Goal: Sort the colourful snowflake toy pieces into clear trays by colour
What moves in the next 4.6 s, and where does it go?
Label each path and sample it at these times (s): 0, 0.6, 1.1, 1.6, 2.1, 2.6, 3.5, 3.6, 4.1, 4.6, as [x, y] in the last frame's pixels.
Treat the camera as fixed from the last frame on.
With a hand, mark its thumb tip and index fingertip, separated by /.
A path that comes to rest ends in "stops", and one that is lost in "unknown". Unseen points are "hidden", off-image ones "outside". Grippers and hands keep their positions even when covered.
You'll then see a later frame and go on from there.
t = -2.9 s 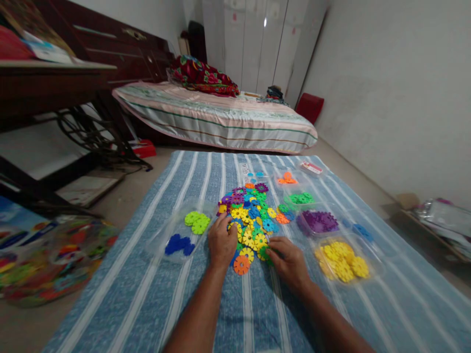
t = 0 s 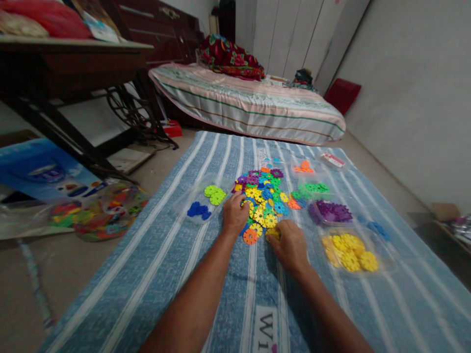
right hand: [271, 232]/[274, 234] [338, 236]/[341, 237] [274, 232]/[275, 228] [271, 226]/[268, 222] [337, 234]/[336, 232] [273, 239]/[275, 233] [290, 214]/[289, 220] [301, 192]/[302, 199] [271, 236]/[271, 233] [275, 236]/[268, 235]

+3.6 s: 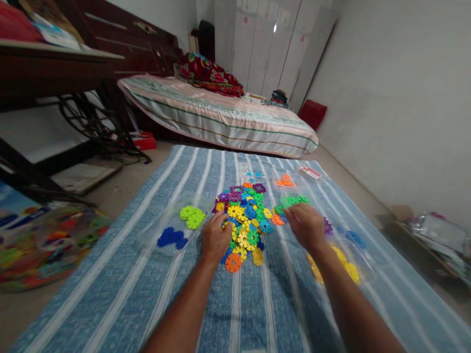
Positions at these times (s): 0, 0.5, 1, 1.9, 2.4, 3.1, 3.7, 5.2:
orange snowflake piece: [233, 263] [233, 263] [233, 263] [233, 263] [233, 263] [233, 257] [271, 194] hidden
yellow snowflake piece: hidden hidden hidden [245, 242] [245, 242] [245, 242] [245, 242] [316, 240]
right hand: [286, 210]/[287, 218] [258, 260]/[258, 257] [262, 260]/[255, 260] [343, 254]/[338, 247] [257, 276]/[252, 282] [234, 262]/[234, 270] [276, 194]/[278, 204] [318, 243]/[316, 244]

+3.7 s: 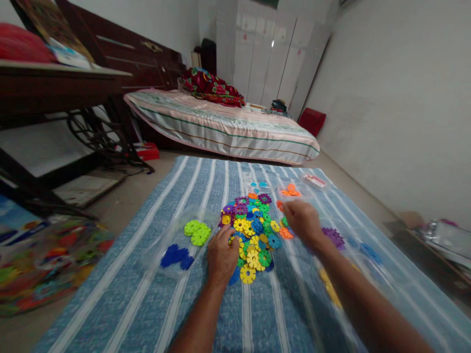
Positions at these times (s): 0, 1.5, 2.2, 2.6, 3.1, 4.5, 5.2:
yellow snowflake piece: [253, 259] [334, 257] hidden hidden hidden hidden hidden
green snowflake piece: [265, 258] [265, 258] [268, 261] [269, 262] [311, 209] hidden hidden
right hand: [285, 206]/[287, 216] [335, 260]/[332, 260] [267, 265]/[266, 259] [271, 265]/[268, 267] [304, 210]/[303, 207] [337, 262]/[338, 260] [259, 272]/[261, 262]

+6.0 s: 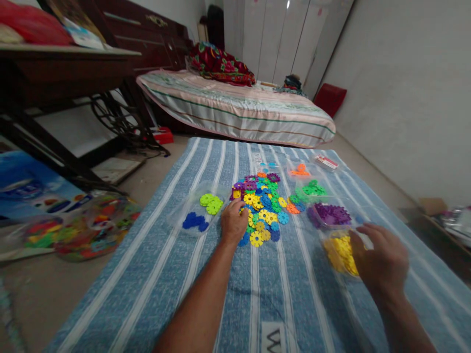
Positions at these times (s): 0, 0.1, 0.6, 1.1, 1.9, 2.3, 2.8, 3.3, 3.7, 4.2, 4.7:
right hand: [347, 231]/[351, 232] [338, 235]/[341, 234] [269, 246]/[266, 242] [269, 237]/[265, 238] [280, 239]/[278, 234] [256, 240]/[259, 226] [272, 239]/[270, 241] [309, 237]/[310, 232] [259, 237]/[259, 229] [274, 238]/[273, 242] [336, 236]/[338, 236]

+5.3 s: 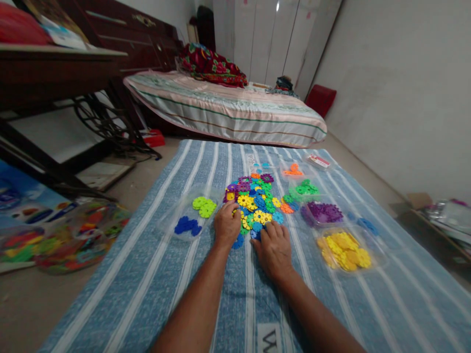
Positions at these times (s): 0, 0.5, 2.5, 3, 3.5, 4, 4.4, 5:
blue snowflake piece: [255, 234] [271, 231] hidden hidden hidden hidden hidden hidden
blue snowflake piece: [238, 241] [238, 241] [238, 241] [238, 241] [250, 243] [264, 245] [376, 218] hidden
right hand: [255, 239]/[259, 236] [273, 235]/[270, 240] unknown

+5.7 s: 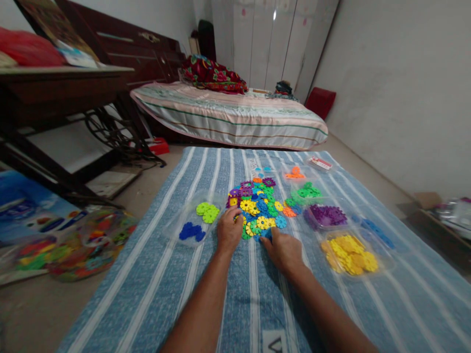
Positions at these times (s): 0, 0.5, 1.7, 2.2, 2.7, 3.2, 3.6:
right hand: [265, 238]/[273, 236] [274, 233]/[274, 240] [275, 198]/[275, 202] [283, 229]/[284, 219] [288, 225]/[285, 228] [275, 192]/[272, 199] [270, 172]/[270, 175]

